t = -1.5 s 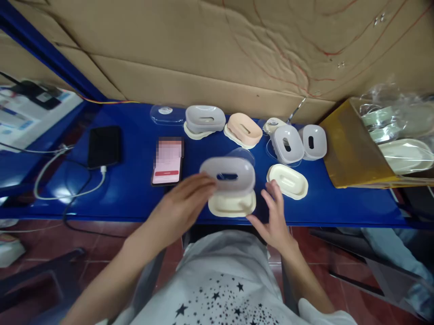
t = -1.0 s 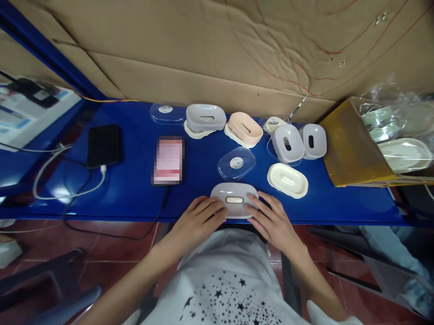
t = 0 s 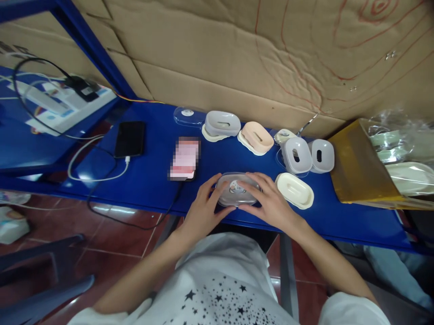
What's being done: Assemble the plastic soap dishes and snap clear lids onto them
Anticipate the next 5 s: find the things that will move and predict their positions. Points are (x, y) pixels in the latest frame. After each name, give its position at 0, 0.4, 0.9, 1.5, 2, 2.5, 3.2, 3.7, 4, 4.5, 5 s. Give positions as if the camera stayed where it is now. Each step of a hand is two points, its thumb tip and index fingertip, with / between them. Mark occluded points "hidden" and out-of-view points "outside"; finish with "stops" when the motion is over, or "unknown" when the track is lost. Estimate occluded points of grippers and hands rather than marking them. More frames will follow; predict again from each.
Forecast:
grey slotted soap dish: (237, 190) (233, 191) (219, 159) stops
clear lid with sticker: (237, 188) (234, 188) (218, 157) stops
grey slotted soap dish: (297, 155) (297, 155) (297, 155) (274, 178) (245, 198) (253, 199) (257, 203) (257, 202) (255, 203) (276, 173) (280, 167)
cream soap dish base: (294, 190) (294, 190) (286, 188) (248, 197) (246, 197) (255, 197) hidden hidden hidden hidden hidden
clear lid with sticker: (281, 159) (281, 159) (281, 159) (281, 159) (281, 159) (285, 179) (260, 200) (259, 200) (257, 200) (277, 170) (282, 165)
grey slotted soap dish: (321, 155) (321, 155) (321, 155) (321, 155) (321, 155) (321, 155) (321, 155) (321, 155) (321, 155) (321, 155) (322, 198)
left hand: (232, 205)/(229, 181) (230, 206)/(227, 185) (243, 200)/(253, 184) (230, 212)/(233, 206) (232, 211)/(237, 197) (241, 213)/(246, 194) (246, 216)/(252, 191) (250, 218)/(257, 196) (247, 214)/(256, 199) (245, 210)/(250, 191) (244, 214)/(252, 201)
right hand: (241, 207)/(236, 184) (239, 208)/(233, 186) (271, 210)/(268, 189) (286, 191)/(283, 182) (253, 222)/(243, 213) (299, 181)/(291, 174) (263, 205)/(263, 179) (257, 219)/(256, 192) (252, 222)/(250, 199) (285, 181)/(291, 160) (319, 215)/(319, 205)

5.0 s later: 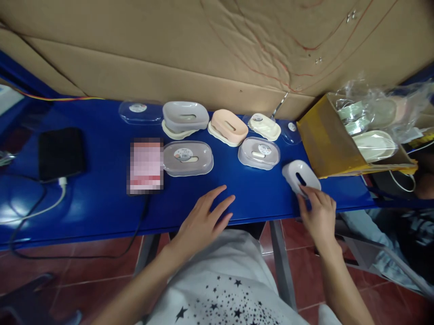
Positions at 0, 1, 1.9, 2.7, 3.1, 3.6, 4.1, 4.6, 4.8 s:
grey slotted soap dish: (301, 179) (229, 201) (240, 195) (225, 196) (224, 198) (227, 201) (224, 205) (229, 201) (230, 201)
cream soap dish base: (264, 127) (282, 142) (239, 197) (225, 196) (223, 198) (227, 201) hidden hidden hidden
clear lid with sticker: (290, 132) (290, 132) (290, 132) (290, 132) (293, 167) (245, 200) (224, 202) (229, 199) (230, 198)
left hand: (227, 213)/(233, 198) (217, 218)/(227, 209) (230, 214)/(233, 204) (214, 214)/(216, 200) (215, 213)/(217, 200) (217, 217)/(215, 189) (215, 224)/(217, 199) (225, 220)/(223, 196) (225, 224)/(233, 204)
right hand: (300, 196)/(299, 186) (299, 149)/(295, 146) (254, 217)/(254, 199) (288, 159)/(286, 143) (288, 178)/(298, 166) (256, 221)/(254, 204) (235, 225)/(227, 211) (234, 220)/(231, 200) (234, 227)/(230, 200)

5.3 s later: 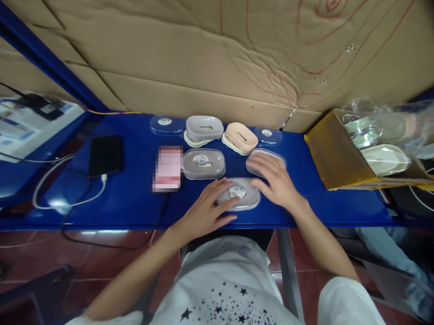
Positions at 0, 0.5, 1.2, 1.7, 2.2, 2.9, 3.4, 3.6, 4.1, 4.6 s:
grey slotted soap dish: (238, 195) (256, 198) (275, 190) (287, 189) (288, 183) stops
clear lid with sticker: (238, 192) (256, 195) (276, 187) (287, 186) (292, 179) stops
peach slotted soap dish: (241, 137) (249, 129) (273, 153) (285, 155) (285, 147) (234, 201) (234, 200) (234, 200) (232, 197) (232, 197)
cream soap dish base: (233, 148) (233, 148) (238, 142) (242, 155) (242, 195) (233, 202) (233, 200) (233, 201) (230, 197) hidden
clear lid with sticker: (267, 136) (267, 136) (267, 136) (267, 136) (267, 136) (267, 136) (267, 136) (266, 136) (251, 134) (233, 193)
left hand: (233, 214)/(240, 201) (245, 214)/(257, 204) (235, 158)/(242, 147) (247, 168)/(249, 166) (239, 210)/(247, 198) (223, 220)/(229, 208) (225, 220)/(231, 210) (223, 217)/(229, 208) (222, 213)/(225, 202) (225, 216)/(213, 182)
right hand: (247, 181)/(242, 164) (256, 142)/(253, 137) (283, 168)/(277, 160) (264, 192)/(259, 178) (295, 157)/(288, 148) (243, 218)/(232, 211) (269, 163)/(256, 155) (264, 131)/(265, 127) (256, 148)/(252, 127) (251, 208)/(240, 187)

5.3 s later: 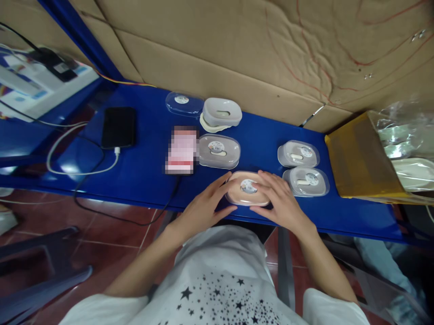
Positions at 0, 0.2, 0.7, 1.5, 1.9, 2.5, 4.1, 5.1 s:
grey slotted soap dish: (219, 153) (219, 153) (219, 153) (276, 155) (282, 156) stops
clear lid with sticker: (218, 149) (218, 149) (218, 150) (277, 153) (283, 153) stops
peach slotted soap dish: (248, 189) (258, 183) (263, 163) (278, 132) stops
clear lid with sticker: (248, 186) (258, 180) (264, 159) (278, 128) stops
grey slotted soap dish: (222, 112) (222, 112) (222, 112) (225, 111) (237, 156) (271, 140) (234, 145) (234, 145)
cream soap dish base: (212, 127) (212, 127) (212, 127) (212, 127) (212, 127) (234, 155) (234, 146) (234, 146)
clear lid with sticker: (183, 104) (183, 104) (183, 104) (183, 104) (183, 104) (183, 104) (187, 105) (250, 191)
left hand: (233, 204)/(236, 179) (225, 196)/(228, 174) (212, 172)/(215, 154) (215, 126)/(220, 116) (226, 163)/(230, 159) (225, 171)/(230, 168) (191, 109)/(182, 94) (241, 185)/(247, 168)
right hand: (254, 204)/(252, 183) (264, 197)/(260, 179) (272, 177)/(260, 159) (265, 164)/(251, 159) (247, 170)/(242, 155) (273, 162)/(269, 153) (233, 200)/(228, 186) (253, 208)/(255, 187)

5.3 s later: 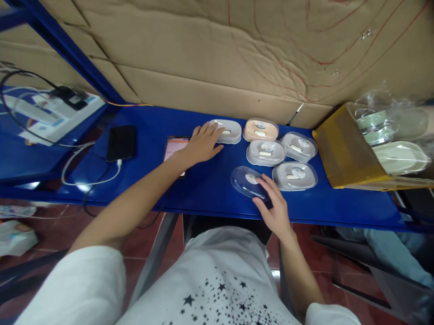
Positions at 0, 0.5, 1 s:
grey slotted soap dish: (225, 132) (235, 192) (236, 194)
cream soap dish base: (226, 133) (236, 192) hidden
clear lid with sticker: (249, 182) (243, 183) (233, 190)
left hand: (221, 146)/(225, 131) (224, 206)/(227, 188) (225, 209)/(230, 187)
right hand: (254, 198)/(256, 179) (249, 203)/(250, 182) (240, 215)/(240, 193)

